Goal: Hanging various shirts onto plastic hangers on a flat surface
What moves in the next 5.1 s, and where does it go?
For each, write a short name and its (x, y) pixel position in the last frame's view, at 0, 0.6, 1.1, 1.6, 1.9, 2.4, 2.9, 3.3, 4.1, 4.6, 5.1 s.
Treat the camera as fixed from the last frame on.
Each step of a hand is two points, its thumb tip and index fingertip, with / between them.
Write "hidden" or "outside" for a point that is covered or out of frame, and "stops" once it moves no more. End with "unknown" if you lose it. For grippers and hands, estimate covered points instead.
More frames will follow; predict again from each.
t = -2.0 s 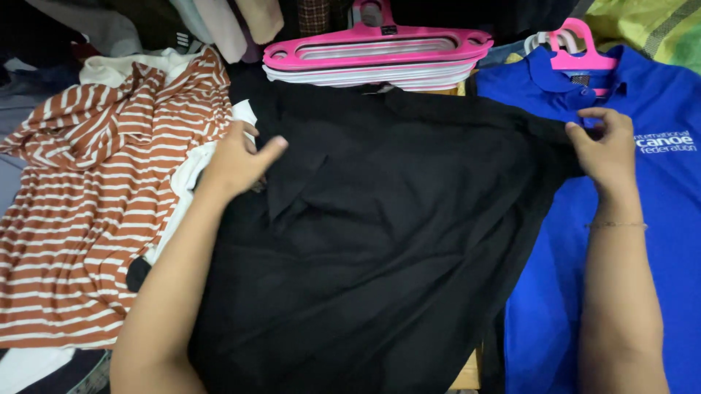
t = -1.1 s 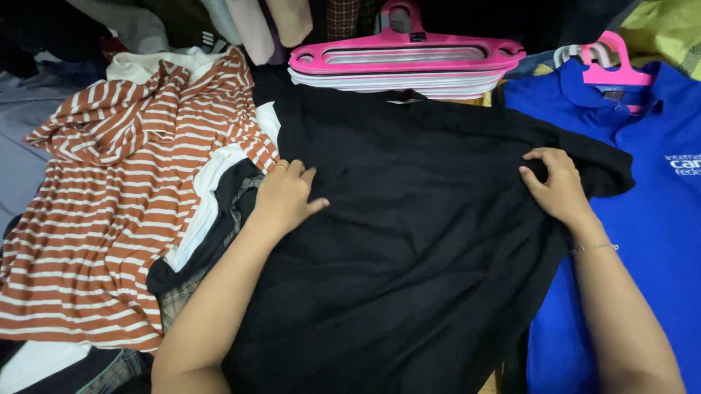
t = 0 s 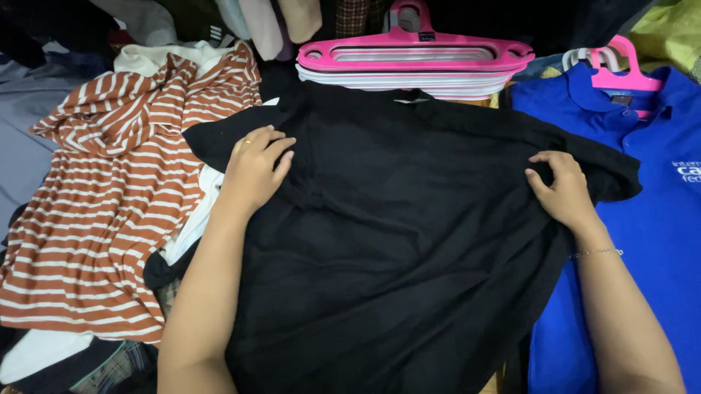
black T-shirt: (403, 235) (405, 239) (397, 239) (398, 237) (399, 239) (396, 244) (387, 241) (389, 246) (412, 169) (412, 199) (421, 236)
left hand: (289, 154)/(291, 138) (318, 189)/(274, 211) (240, 126)/(246, 147) (298, 154)/(253, 114) (302, 163)/(263, 125) (259, 101)/(229, 79) (283, 191)/(285, 128) (256, 136)/(273, 119) (244, 121)/(247, 98) (230, 188)/(243, 178) (306, 180)/(317, 148)
right hand: (529, 173)/(532, 160) (568, 203)/(589, 214) (562, 205)/(582, 222) (558, 186)/(587, 190) (584, 173)/(585, 148) (652, 142)/(663, 120) (603, 196)/(603, 164) (628, 149)/(638, 141) (648, 142)/(638, 143) (680, 189)/(661, 186) (552, 213)/(528, 200)

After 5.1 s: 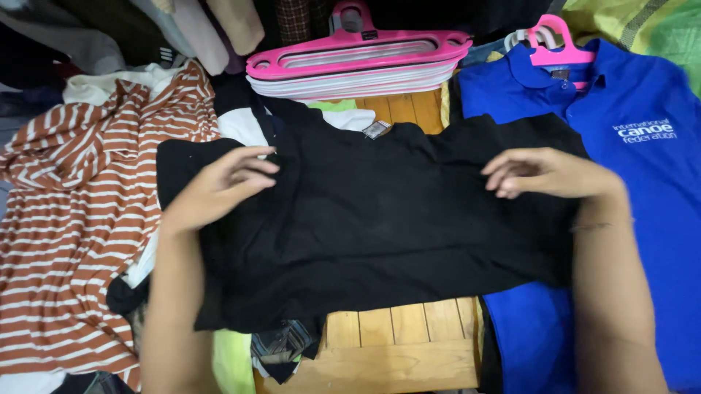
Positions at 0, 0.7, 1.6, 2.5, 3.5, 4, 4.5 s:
black T-shirt: (383, 224) (392, 213) stops
pink plastic hanger: (359, 46) (359, 46) (361, 60) (365, 91) (433, 78) (433, 80) (419, 89)
left hand: (263, 184)/(270, 152) (331, 144)/(329, 135) (330, 141)/(326, 132) (329, 141)/(327, 128) (316, 128)/(313, 121) (308, 135)/(308, 118) (309, 134)/(303, 108)
right hand: (504, 186)/(483, 177) (395, 85)/(392, 69) (393, 93)/(396, 83) (407, 97)/(414, 74) (472, 71)/(473, 58) (475, 73)/(477, 58) (462, 81)/(463, 65)

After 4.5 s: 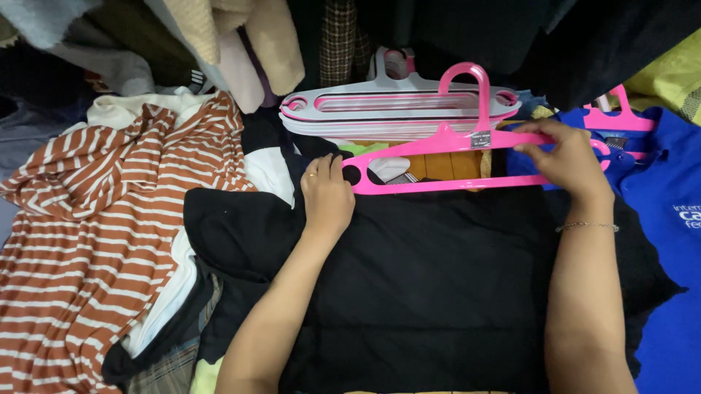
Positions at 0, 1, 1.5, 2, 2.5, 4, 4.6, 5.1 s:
black T-shirt: (427, 282) (429, 284) (431, 280) (429, 279) (429, 280) (423, 284) (417, 284) (412, 284)
pink plastic hanger: (469, 153) (414, 167) (432, 152) (437, 150) (422, 161) (412, 176) (422, 167) (411, 171)
left hand: (341, 182)/(338, 156) (374, 198)/(377, 153) (329, 187)/(309, 132) (304, 202)/(294, 160) (342, 219)/(345, 151) (350, 171)/(331, 136) (281, 189)/(269, 190) (249, 177)/(246, 182)
right hand: (515, 147)/(517, 130) (460, 164)/(458, 147) (475, 149)/(477, 133) (483, 147)/(483, 133) (466, 156)/(459, 138) (452, 179)/(442, 160) (462, 170)/(450, 152) (446, 172)/(439, 154)

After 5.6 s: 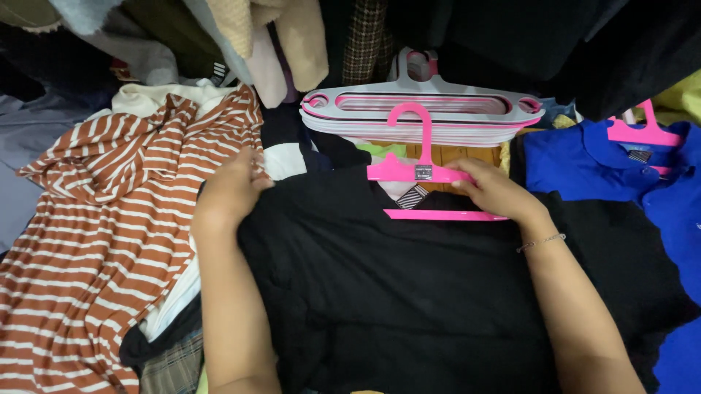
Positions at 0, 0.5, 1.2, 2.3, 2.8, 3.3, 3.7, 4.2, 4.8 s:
pink plastic hanger: (414, 183) (423, 182) (412, 188) (404, 183) (392, 171) (386, 154) (386, 152) (387, 153) (394, 164)
left hand: (271, 183)/(261, 165) (344, 223)/(355, 163) (381, 179)/(377, 159) (366, 227)/(379, 151) (367, 186)/(360, 144) (364, 173)/(346, 137) (365, 172)/(346, 135) (366, 174)/(347, 137) (370, 178)/(356, 143)
right hand: (452, 184)/(443, 169) (465, 184)/(454, 167) (448, 194)/(438, 179) (445, 184)/(435, 166) (436, 189)/(442, 186) (425, 204)/(407, 193) (427, 206)/(410, 194) (441, 218)/(446, 219) (511, 199)/(506, 184)

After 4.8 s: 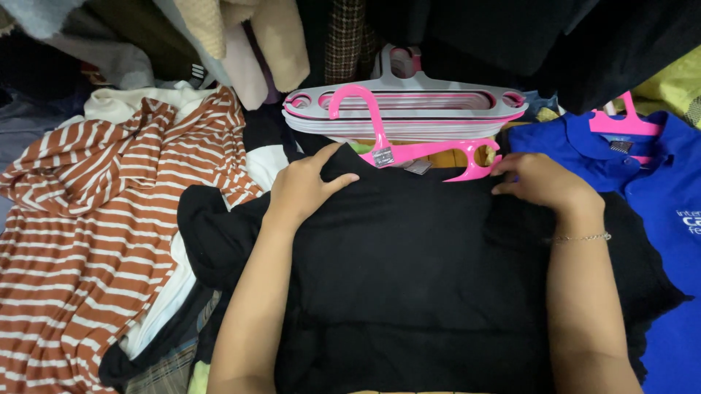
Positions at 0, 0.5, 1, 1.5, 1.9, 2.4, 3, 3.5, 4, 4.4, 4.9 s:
pink plastic hanger: (379, 162) (380, 163) (382, 165) (384, 174) (388, 179) (388, 175) (428, 151) (417, 155) (415, 150) (414, 153) (423, 162)
left hand: (356, 178)/(340, 142) (354, 182)/(340, 143) (354, 185)/(342, 154) (356, 192)/(344, 162) (363, 192)/(350, 161) (361, 188)/(341, 169) (363, 210)/(358, 141) (355, 210)/(354, 149) (361, 206)/(353, 148) (357, 212)/(348, 151) (362, 218)/(355, 156)
right hand: (497, 192)/(492, 177) (512, 181)/(504, 172) (514, 177)/(507, 168) (516, 175)/(502, 169) (447, 205)/(436, 201) (430, 186)/(429, 161) (479, 162)/(473, 142) (510, 159)/(516, 141) (563, 271)/(581, 258) (509, 327)/(543, 266) (519, 304)/(531, 277)

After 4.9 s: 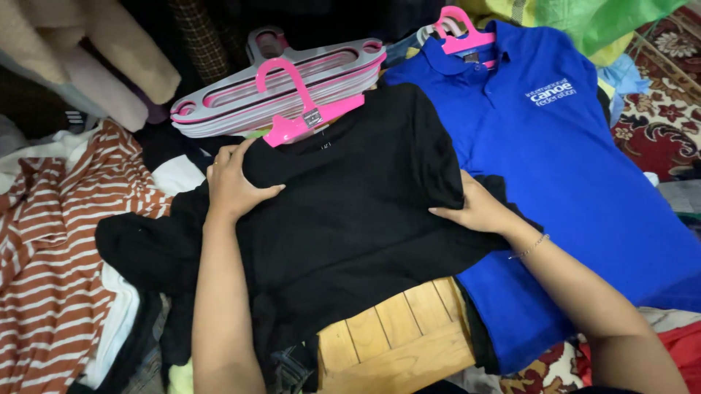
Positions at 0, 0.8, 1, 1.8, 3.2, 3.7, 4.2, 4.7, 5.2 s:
black T-shirt: (345, 213) (526, 153) (512, 147) (480, 150) (483, 139) (482, 147) (487, 141) (464, 139) (487, 133)
pink plastic hanger: (310, 123) (497, 32) (506, 19) (487, 34) (491, 31) stops
left hand: (280, 192)/(251, 139) (439, 123)/(416, 64) (458, 99)/(434, 45) (449, 94)/(429, 52) (453, 81)/(432, 53) (453, 82)/(433, 51) (455, 82)/(434, 52) (573, 201)/(588, 190) (521, 215)/(547, 186)
right hand: (430, 209)/(432, 185) outside/(659, 56) outside/(666, 92) (607, 128)/(585, 127) (692, 121)/outside (594, 162)/(584, 162) (551, 151)/(566, 148) (562, 160)/(574, 149) (616, 160)/(625, 150)

